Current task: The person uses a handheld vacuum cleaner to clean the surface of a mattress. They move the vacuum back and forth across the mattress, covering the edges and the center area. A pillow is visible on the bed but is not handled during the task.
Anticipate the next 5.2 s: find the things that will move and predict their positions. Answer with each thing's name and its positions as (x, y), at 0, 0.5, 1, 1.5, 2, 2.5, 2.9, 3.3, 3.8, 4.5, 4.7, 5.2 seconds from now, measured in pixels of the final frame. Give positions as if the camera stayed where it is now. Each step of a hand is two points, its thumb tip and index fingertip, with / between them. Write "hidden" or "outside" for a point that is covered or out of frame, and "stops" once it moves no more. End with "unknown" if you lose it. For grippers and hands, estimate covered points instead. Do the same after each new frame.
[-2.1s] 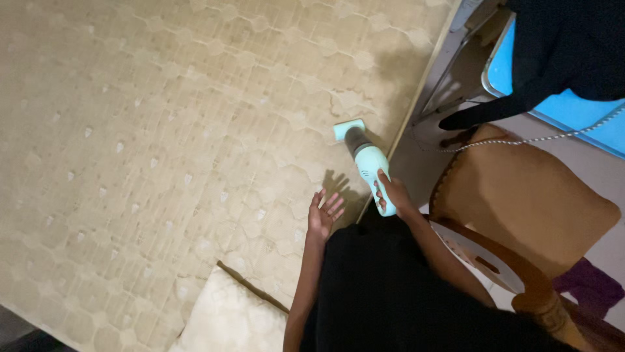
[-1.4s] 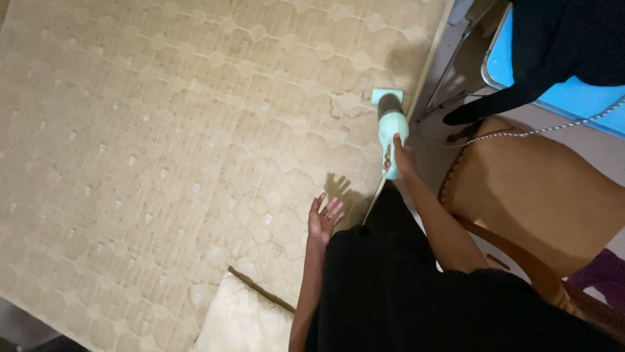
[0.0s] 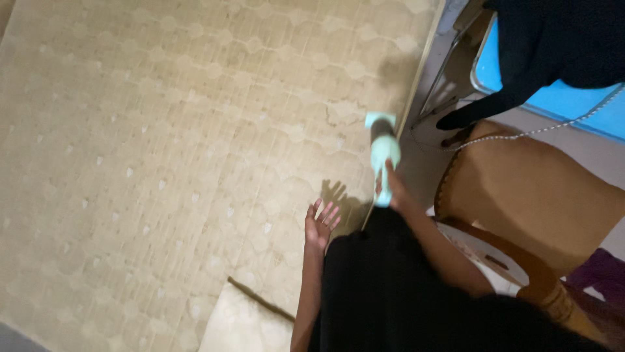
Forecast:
mint green handheld vacuum cleaner: (385, 152) (391, 126) (386, 170) (389, 166) (372, 220) (373, 226) (370, 227) (383, 227) (378, 240) (365, 222) (349, 195) (336, 202)
left hand: (311, 206)/(321, 199) (310, 212)/(319, 205) (326, 213)/(334, 208) (345, 231)/(356, 228) (368, 251)/(365, 240) (354, 264)/(358, 258) (355, 264)/(363, 260) (355, 266)/(361, 260) (352, 280)/(358, 273) (337, 250)/(344, 243) (334, 246)/(338, 240) (297, 242)/(304, 236)
right hand: (387, 161)/(379, 175) (394, 133)/(385, 149) (388, 186)/(378, 198) (394, 175)/(383, 190) (377, 231)/(367, 245) (378, 237)/(367, 251) (376, 236)/(369, 253) (389, 238)/(380, 254) (384, 250)/(378, 267) (373, 234)/(373, 253) (354, 206)/(355, 219) (343, 209)/(353, 225)

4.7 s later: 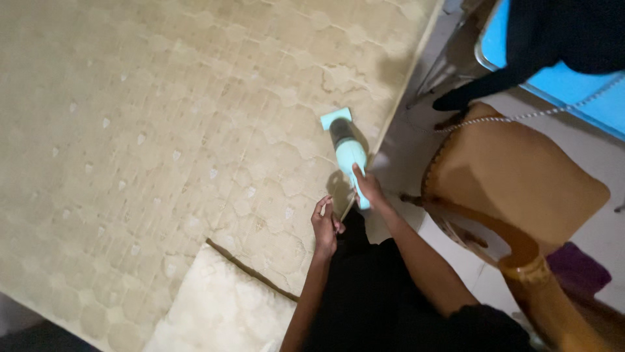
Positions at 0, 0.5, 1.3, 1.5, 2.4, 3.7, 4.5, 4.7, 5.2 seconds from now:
mint green handheld vacuum cleaner: (350, 154) (336, 160) (320, 119) (328, 121) (327, 59) (314, 74) (289, 73) (295, 77) (268, 65)
left hand: (329, 202)/(334, 198) (292, 195)/(300, 190) (287, 167)/(297, 169) (295, 167)/(301, 168) (357, 102)/(358, 101) (344, 100)/(342, 100) (316, 105)/(313, 106) stops
right hand: (354, 165)/(353, 181) (342, 168)/(350, 186) (325, 129)/(334, 145) (336, 133)/(343, 145) (337, 65)/(344, 71) (330, 81)/(337, 88) (305, 78)/(311, 85) (312, 80)/(318, 87) (281, 66)/(290, 75)

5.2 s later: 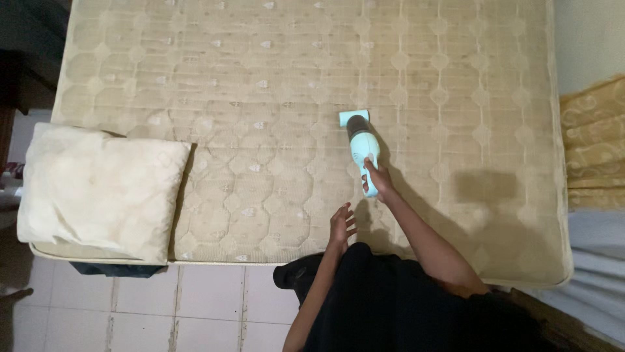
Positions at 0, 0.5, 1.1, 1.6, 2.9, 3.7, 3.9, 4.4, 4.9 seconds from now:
mint green handheld vacuum cleaner: (363, 148) (373, 217) (327, 156) (350, 214) (254, 203) (261, 221) (267, 223) (319, 241) (374, 242)
left hand: (344, 207)/(348, 204) (352, 218)/(356, 214) (325, 215)/(335, 227) (333, 224)/(336, 224) (243, 193)/(262, 196) (256, 209)/(273, 214) (262, 214)/(277, 219) (276, 230)/(286, 232) (311, 232)/(320, 240)
right hand: (367, 161)/(364, 170) (383, 236)/(380, 240) (333, 168)/(334, 177) (363, 230)/(359, 231) outside (245, 251)/(263, 243) (250, 255)/(260, 250) (295, 251)/(295, 250) (349, 255)/(350, 258)

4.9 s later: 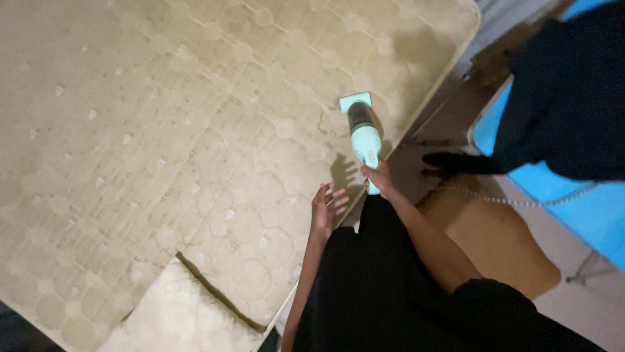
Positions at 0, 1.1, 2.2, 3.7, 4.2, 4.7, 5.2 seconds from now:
mint green handheld vacuum cleaner: (365, 141) (366, 81) (291, 95) (315, 112) (318, 129) (334, 170) (337, 171)
left hand: (320, 186)/(333, 184) (364, 148)/(368, 143) (326, 146)/(327, 141) (311, 157)/(313, 153) (315, 181)/(320, 178) (336, 200)/(339, 200) (324, 207)/(331, 206)
right hand: (363, 169)/(365, 170) (378, 104)/(380, 105) (306, 109)/(310, 106) (334, 130)/(331, 104) (330, 149)/(332, 122) (339, 194)/(352, 167) (339, 194)/(358, 171)

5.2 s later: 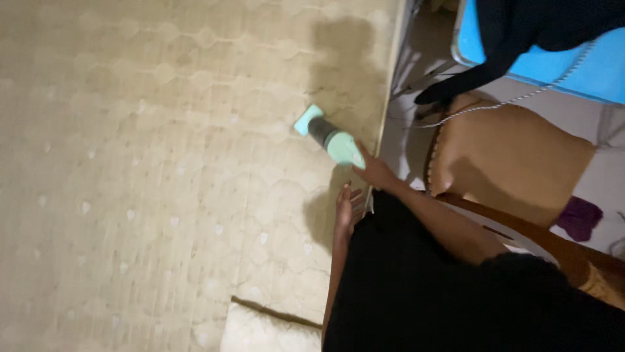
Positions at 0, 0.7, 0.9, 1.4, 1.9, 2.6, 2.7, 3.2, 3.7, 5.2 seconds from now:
mint green handheld vacuum cleaner: (341, 148) (345, 165) (351, 172) (371, 184) (404, 191) (404, 147) (402, 133) (395, 83) (419, 102) (428, 18)
left hand: (346, 186)/(350, 182) (341, 196)/(345, 191) (354, 197)/(359, 194) (369, 210)/(370, 204) (392, 214)/(387, 202) (386, 173)/(393, 180) (385, 165)/(389, 163) (374, 132)/(380, 133) (419, 112)/(407, 106) (442, 46)/(437, 45)
right hand: (353, 167)/(359, 138) (352, 185)/(362, 156) (358, 193)/(367, 173) (376, 205)/(374, 208) (405, 206)/(399, 213) (402, 162)/(398, 177) (401, 150)/(396, 166) (392, 96)/(390, 111) (416, 121)/(410, 133) (420, 30)/(416, 49)

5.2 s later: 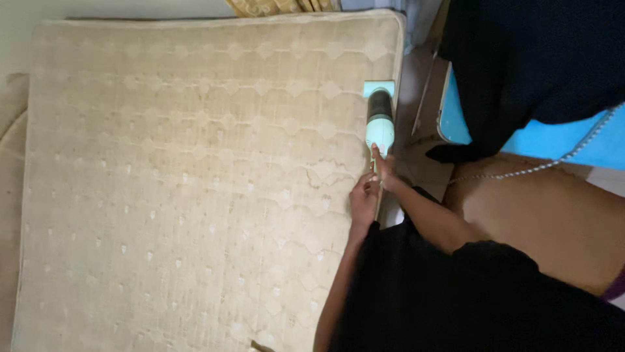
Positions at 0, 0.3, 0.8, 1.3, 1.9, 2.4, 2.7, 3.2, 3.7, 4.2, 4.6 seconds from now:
mint green handheld vacuum cleaner: (380, 132) (376, 107) (372, 79) (364, 53) (354, 70) (364, 89) (356, 71) (343, 42) (358, 111) (333, 97) (359, 161)
left hand: (375, 179)/(375, 173) (375, 150)/(369, 141) (368, 132)/(363, 128) (352, 127)/(350, 125) (350, 132)/(348, 131) (346, 146)/(345, 145) (347, 146)/(346, 145) (344, 154)/(344, 153) (338, 158)/(338, 156) (333, 173)/(334, 171) (333, 184)/(333, 181)
right hand: (372, 144)/(373, 158) (372, 118)/(372, 134) (365, 89)/(364, 105) (357, 62)/(361, 79) (351, 77)/(357, 92) (372, 105)/(372, 112) (362, 82)/(362, 90) (348, 46)/(352, 60) (369, 117)/(371, 128) (342, 103)/(349, 116) (372, 165)/(378, 172)

